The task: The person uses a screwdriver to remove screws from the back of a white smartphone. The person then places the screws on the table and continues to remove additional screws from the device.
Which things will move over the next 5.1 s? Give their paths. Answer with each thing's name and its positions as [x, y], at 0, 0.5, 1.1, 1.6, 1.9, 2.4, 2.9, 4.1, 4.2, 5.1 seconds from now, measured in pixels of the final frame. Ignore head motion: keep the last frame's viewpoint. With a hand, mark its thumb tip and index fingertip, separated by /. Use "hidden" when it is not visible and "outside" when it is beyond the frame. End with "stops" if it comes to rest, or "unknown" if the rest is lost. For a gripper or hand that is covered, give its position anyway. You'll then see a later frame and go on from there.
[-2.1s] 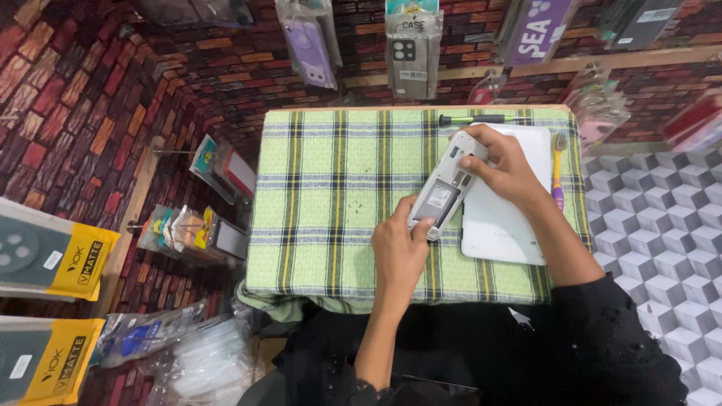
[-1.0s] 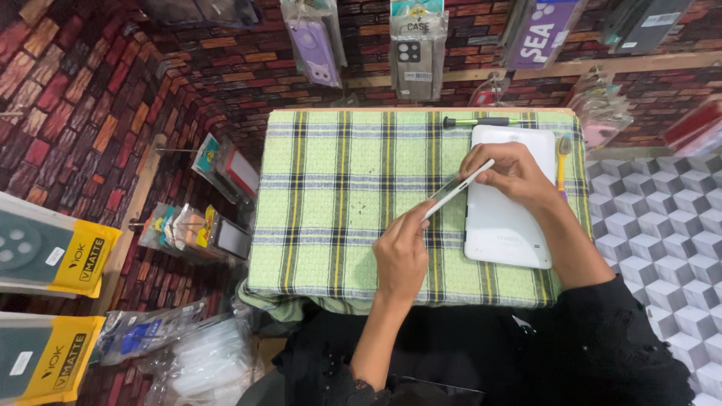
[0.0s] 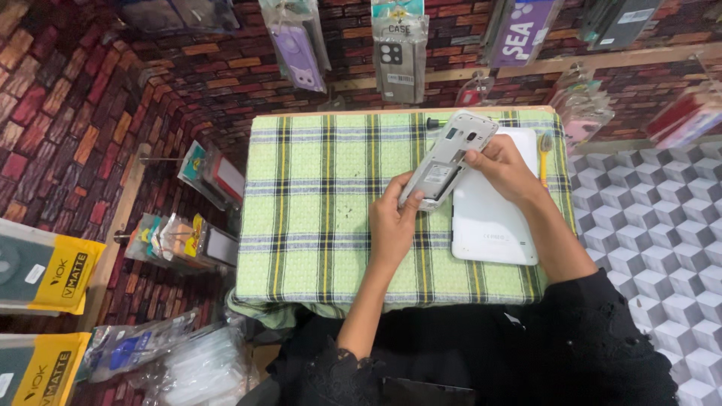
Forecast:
white smartphone without back cover: [448, 160] [448, 164] [419, 180] [411, 199] stops
green and black screwdriver: [460, 123] [460, 123] [460, 123] [460, 123] [460, 123] [466, 123] [468, 123] [475, 130] [476, 130] [460, 137]
left hand: [423, 189]/[420, 175] [423, 196]/[423, 190] [420, 198]/[394, 178] [384, 194]/[380, 181] [350, 199]/[349, 188] [355, 209]/[351, 202] [352, 205]/[347, 206] [401, 205]/[399, 195] [419, 198]/[418, 185] [356, 192]/[353, 184]
right hand: [461, 150]/[448, 147] [465, 158]/[456, 153] [449, 164]/[450, 151] [477, 128]/[475, 98] [477, 131]/[475, 106] [475, 129]/[482, 106] [476, 131]/[480, 112] [488, 133]/[549, 101] [489, 136]/[551, 97] [483, 143]/[511, 125]

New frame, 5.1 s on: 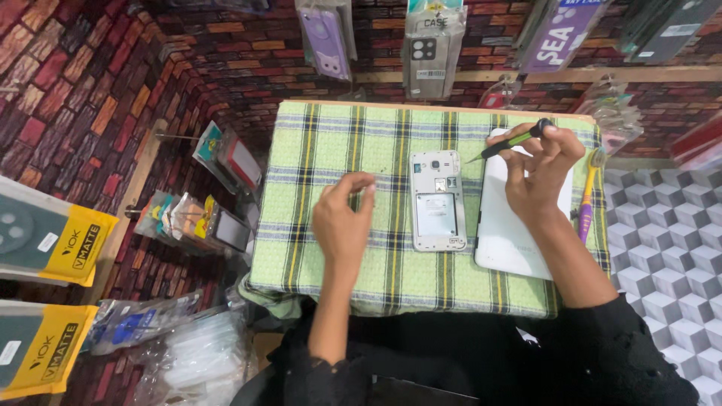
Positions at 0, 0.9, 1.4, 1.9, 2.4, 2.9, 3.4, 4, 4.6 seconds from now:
green and black screwdriver: [511, 141] [514, 145] [491, 113] [482, 131] [478, 134] [478, 137] [480, 140] stops
left hand: [371, 188]/[369, 179] [349, 142]/[354, 141] [407, 135]/[404, 133] [430, 157]/[437, 134] [431, 160]/[443, 134] [436, 165]/[445, 139] [435, 171]/[448, 139] [440, 175]/[454, 144] [439, 177]/[455, 145]
right hand: [506, 149]/[540, 133] [503, 154]/[557, 135] [486, 128]/[541, 97] [478, 140]/[524, 124] [473, 146]/[515, 124] [478, 147]/[517, 127] [481, 150]/[521, 130] stops

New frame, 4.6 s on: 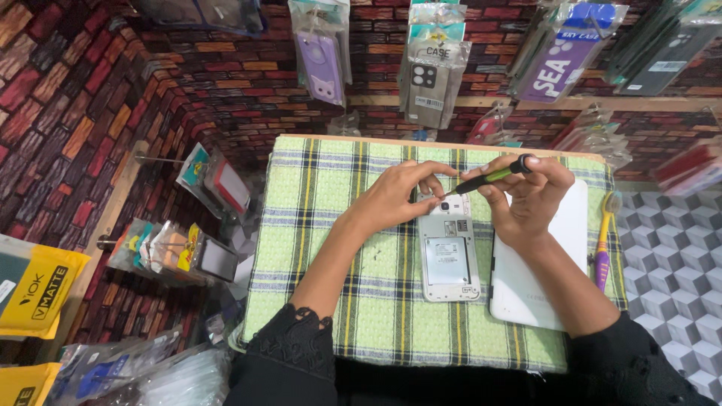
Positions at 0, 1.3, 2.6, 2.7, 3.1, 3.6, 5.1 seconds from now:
green and black screwdriver: [487, 178] [488, 189] [482, 188] [482, 191] [473, 185] [470, 189] [480, 170]
left hand: [438, 205]/[454, 173] [411, 182]/[422, 160] [391, 216]/[392, 204] [385, 214]/[385, 210] [404, 195]/[403, 193] [426, 190]/[420, 187] [427, 188]/[425, 186]
right hand: [482, 184]/[524, 165] [481, 195]/[518, 171] [464, 202]/[503, 164] [460, 219]/[503, 169] [480, 198]/[499, 165] [462, 202]/[486, 169] [463, 188]/[507, 142]

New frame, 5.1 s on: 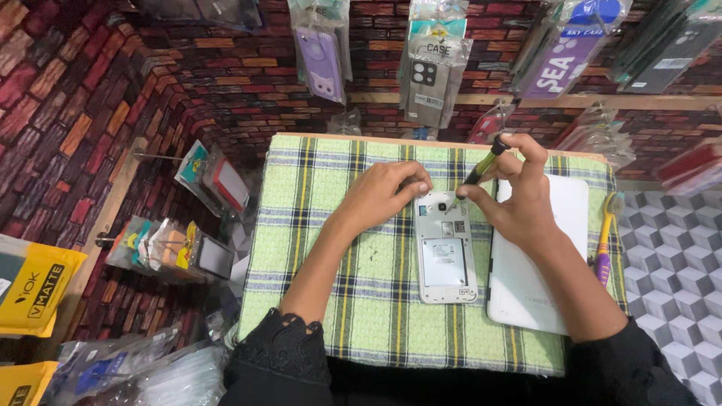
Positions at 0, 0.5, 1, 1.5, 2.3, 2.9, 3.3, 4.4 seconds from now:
green and black screwdriver: [481, 169] [501, 174] [500, 177] [498, 176] [494, 171] [491, 170] [494, 163] [485, 169]
left hand: [426, 187]/[425, 185] [438, 198]/[437, 196] [437, 200]/[437, 198] [431, 186]/[432, 185] [412, 173]/[411, 176] [376, 243]/[381, 232] [363, 257]/[371, 244] [410, 189]/[411, 178]
right hand: [463, 187]/[508, 141] [476, 184]/[540, 158] [474, 186]/[541, 159] [480, 180]/[533, 157] [480, 175]/[524, 151] [488, 175]/[519, 147] [492, 178]/[519, 147] [480, 183]/[510, 148]

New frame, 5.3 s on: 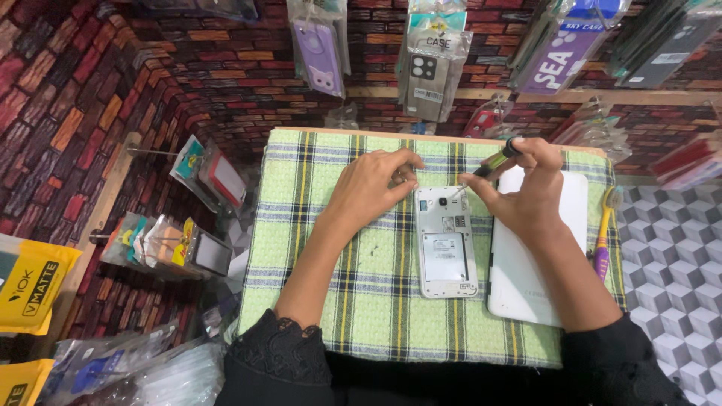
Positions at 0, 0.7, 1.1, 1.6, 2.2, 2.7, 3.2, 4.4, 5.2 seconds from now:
green and black screwdriver: [489, 166] [503, 160] [503, 164] [485, 181] [491, 181] [493, 182] [470, 205] [451, 217] [450, 212]
left hand: [415, 183]/[417, 171] [415, 180]/[415, 167] [415, 181]/[418, 167] [432, 198]/[440, 178] [436, 199]/[446, 179] [435, 198]/[450, 181] [411, 168]/[407, 150] [381, 213]/[388, 204] [374, 269]/[360, 247]
right hand: [466, 174]/[518, 135] [481, 168]/[536, 133] [479, 170]/[535, 146] [459, 187]/[519, 171] [466, 188]/[528, 172] [469, 186]/[528, 170] [455, 218]/[499, 184] [438, 241]/[459, 199] [442, 244]/[465, 194]

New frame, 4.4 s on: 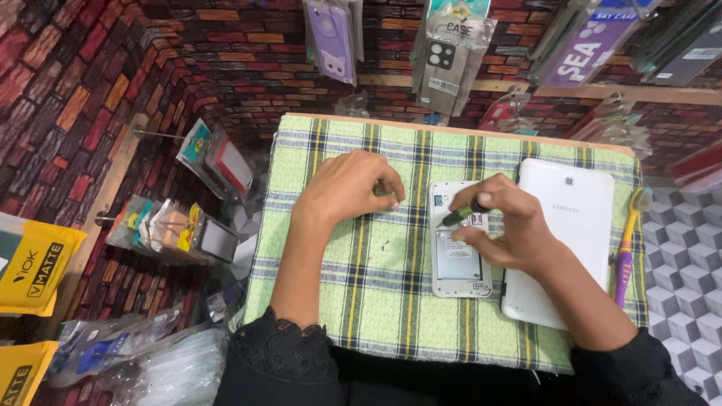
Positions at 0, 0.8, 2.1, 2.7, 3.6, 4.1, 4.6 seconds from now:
green and black screwdriver: [463, 213] [462, 209] [466, 208] [459, 202] [459, 203] [461, 198] [491, 191]
left hand: [389, 206]/[397, 197] [381, 263]/[367, 239] [409, 214]/[409, 205] [420, 201]/[433, 193] [422, 216]/[434, 203] [419, 207]/[432, 198] [423, 224]/[444, 200]
right hand: [448, 237]/[473, 195] [451, 241]/[479, 191] [455, 221]/[483, 186] [454, 213]/[477, 176] [448, 220]/[477, 182] [451, 213]/[481, 170] [471, 204]/[528, 168]

